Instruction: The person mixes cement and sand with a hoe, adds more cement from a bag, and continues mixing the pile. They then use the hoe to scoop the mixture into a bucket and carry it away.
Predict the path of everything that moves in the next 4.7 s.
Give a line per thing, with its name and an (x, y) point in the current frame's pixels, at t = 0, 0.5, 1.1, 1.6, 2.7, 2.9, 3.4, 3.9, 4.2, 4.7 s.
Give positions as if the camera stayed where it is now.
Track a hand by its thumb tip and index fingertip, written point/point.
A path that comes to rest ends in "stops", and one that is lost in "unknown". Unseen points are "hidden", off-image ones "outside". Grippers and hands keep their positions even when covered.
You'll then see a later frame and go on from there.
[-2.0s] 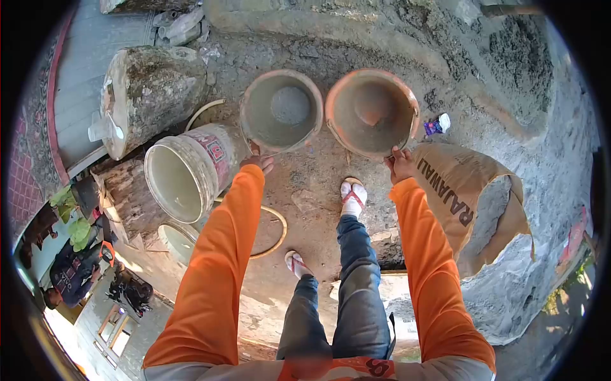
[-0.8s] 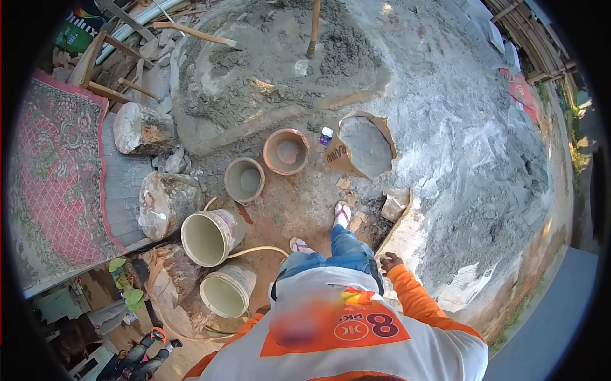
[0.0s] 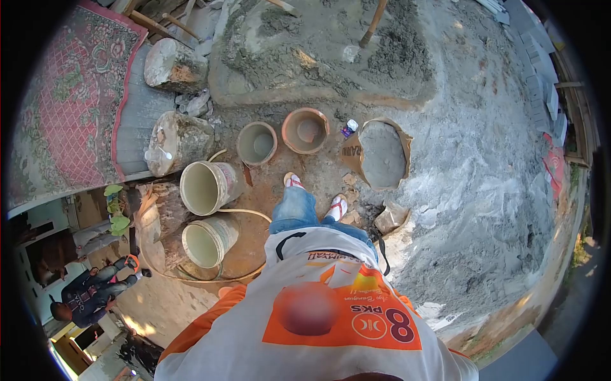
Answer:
wooden-handled hoe: (373, 23) (373, 23) (373, 23) (373, 23) (366, 63) (359, 75) (393, 72) (383, 70) (377, 81) (381, 67)
left hand: (254, 287)/(254, 285) (233, 249)/(236, 249) (198, 197)/(207, 202) (223, 179)/(225, 182) (361, 43)/(371, 52) (361, 56)/(366, 62) (400, 81)/(392, 77) (390, 61)/(387, 62) (376, 89)/(369, 88) (388, 69)/(381, 69)
right hand: (376, 286)/(375, 285) (361, 260)/(361, 259) (355, 200)/(357, 195) (438, 81)/(446, 92) (363, 33)/(365, 37) (358, 43)/(360, 52) (390, 40)/(391, 42) (386, 38)/(393, 41) (376, 55)/(381, 55) (381, 37)/(385, 41)

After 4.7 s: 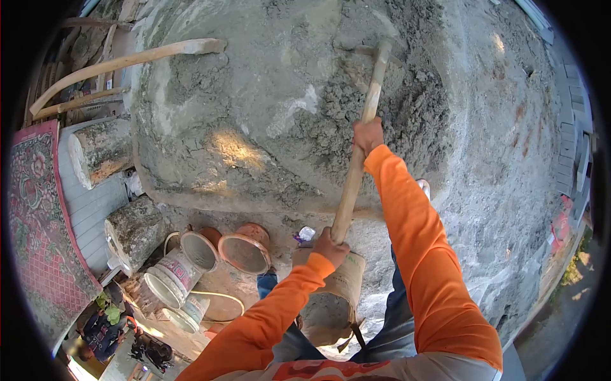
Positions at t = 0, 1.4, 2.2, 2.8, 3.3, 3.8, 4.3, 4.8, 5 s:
wooden-handled hoe: (362, 138) (308, 175) (319, 232) (289, 251) (361, 178) (310, 274) outside (249, 339) (265, 331)
left hand: (344, 246)/(333, 235) (334, 293)/(321, 285) (276, 317)/(269, 299) (253, 358)/(246, 337) (344, 283)/(333, 256) (247, 341)/(242, 322) outside/(127, 370) (159, 322)/(176, 308) (180, 314)/(202, 299)
right hand: (356, 124)/(367, 124) (299, 171)/(308, 164) (323, 201)/(328, 200) (289, 234)/(290, 234) (358, 155)/(360, 156) (371, 177)/(370, 180) (255, 359)/(249, 361) (309, 335)/(296, 335) (320, 331)/(307, 330)

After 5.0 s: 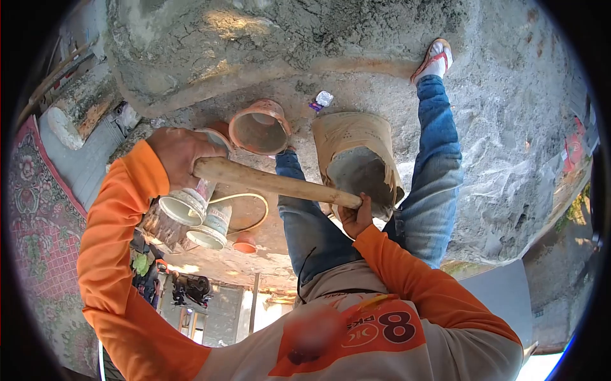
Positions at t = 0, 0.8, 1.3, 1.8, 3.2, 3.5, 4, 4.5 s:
wooden-handled hoe: (305, 190) (342, 226) (358, 254) (364, 284) (427, 132) hidden hidden hidden
left hand: (190, 184)/(218, 152) (310, 303)/(309, 280) (338, 365)/(355, 350) outside unknown
right hand: (363, 192)/(349, 194) (354, 182)/(343, 186) (354, 192)/(353, 197) (371, 219)/(370, 225) (450, 85)/(439, 64) unknown

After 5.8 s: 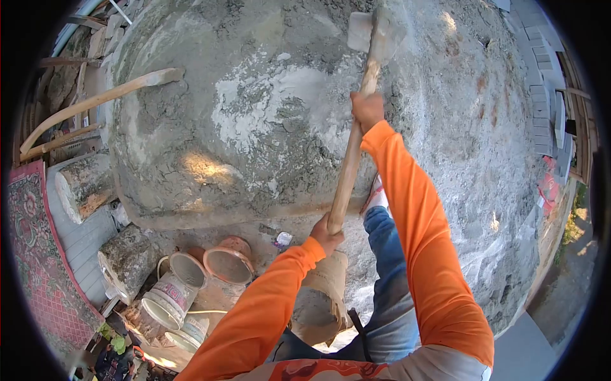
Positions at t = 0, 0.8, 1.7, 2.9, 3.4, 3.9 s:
wooden-handled hoe: (359, 133) (264, 194) (248, 229) (237, 230) (260, 262) (257, 201)
left hand: (342, 233)/(339, 218) (257, 308)/(257, 299) (196, 312)/(193, 297) (168, 311)/(165, 295) (251, 363)/(241, 351) (288, 295)/(277, 284)
right hand: (351, 99)/(363, 101) (262, 181)/(281, 174) (258, 199)/(263, 201) (263, 192)/(260, 197) (248, 257)/(255, 253) (242, 188)/(250, 183)

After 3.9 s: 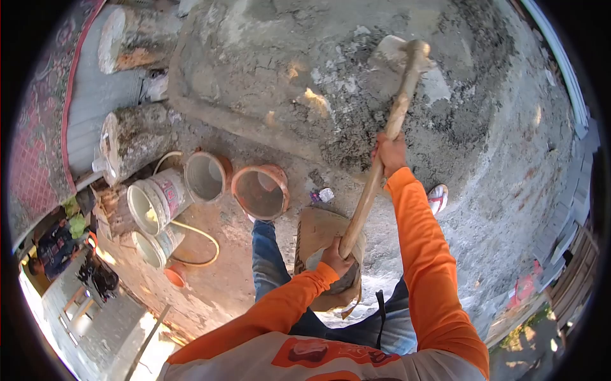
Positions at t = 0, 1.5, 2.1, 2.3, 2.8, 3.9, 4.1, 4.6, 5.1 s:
wooden-handled hoe: (385, 152) (324, 133) (329, 130) (331, 132) (336, 132) (367, 132) (377, 146) (383, 153) (349, 146)
orange plastic bucket: (260, 191) (250, 197) (121, 237) (127, 232) (127, 213) (146, 142) (245, 79) (297, 47) (247, 181)
left hand: (352, 253)/(345, 238) (247, 220)/(247, 216) (126, 230)/(129, 236) (132, 218)/(132, 225) (128, 211)/(129, 216) (125, 169)/(130, 161) (227, 87)/(222, 85) (286, 78)/(272, 75) (246, 208)/(246, 205)
right hand: (380, 133)/(386, 132) (344, 173)/(359, 171) (350, 170)/(362, 174) (351, 172)/(363, 174) (354, 174)/(364, 172) (362, 184)/(380, 171) (365, 188)/(387, 172) (367, 190)/(394, 171) (352, 190)/(361, 176)

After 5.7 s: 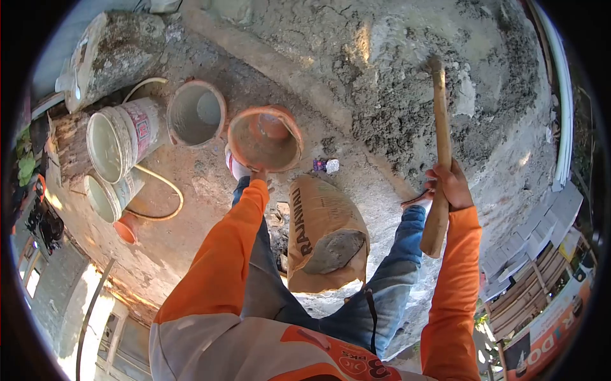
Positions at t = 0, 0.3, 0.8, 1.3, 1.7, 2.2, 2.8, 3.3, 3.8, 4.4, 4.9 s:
wooden-handled hoe: (444, 148) (434, 166) (465, 155) (447, 150) (460, 91) (476, 180) (446, 178) (458, 148) (478, 178) (456, 158) (440, 141)
left hand: (270, 167)/(269, 167) (428, 235)/(421, 235) (413, 258)/(406, 234) (411, 253)/(404, 240) (425, 178)/(417, 164) (425, 278)/(419, 261) (396, 285)/(389, 267) (422, 195)/(420, 173) (398, 232)/(401, 209) (365, 248)/(362, 225) (401, 227)/(392, 209)
right hand: (436, 163)/(439, 156) (428, 121)/(428, 124) (462, 153)/(467, 150) (441, 139)/(443, 141) (457, 76)/(460, 80) (474, 175)/(475, 173) (444, 178)/(444, 175) (464, 124)/(460, 126) (480, 174)/(479, 173) (462, 154)/(464, 156) (433, 121)/(440, 124)

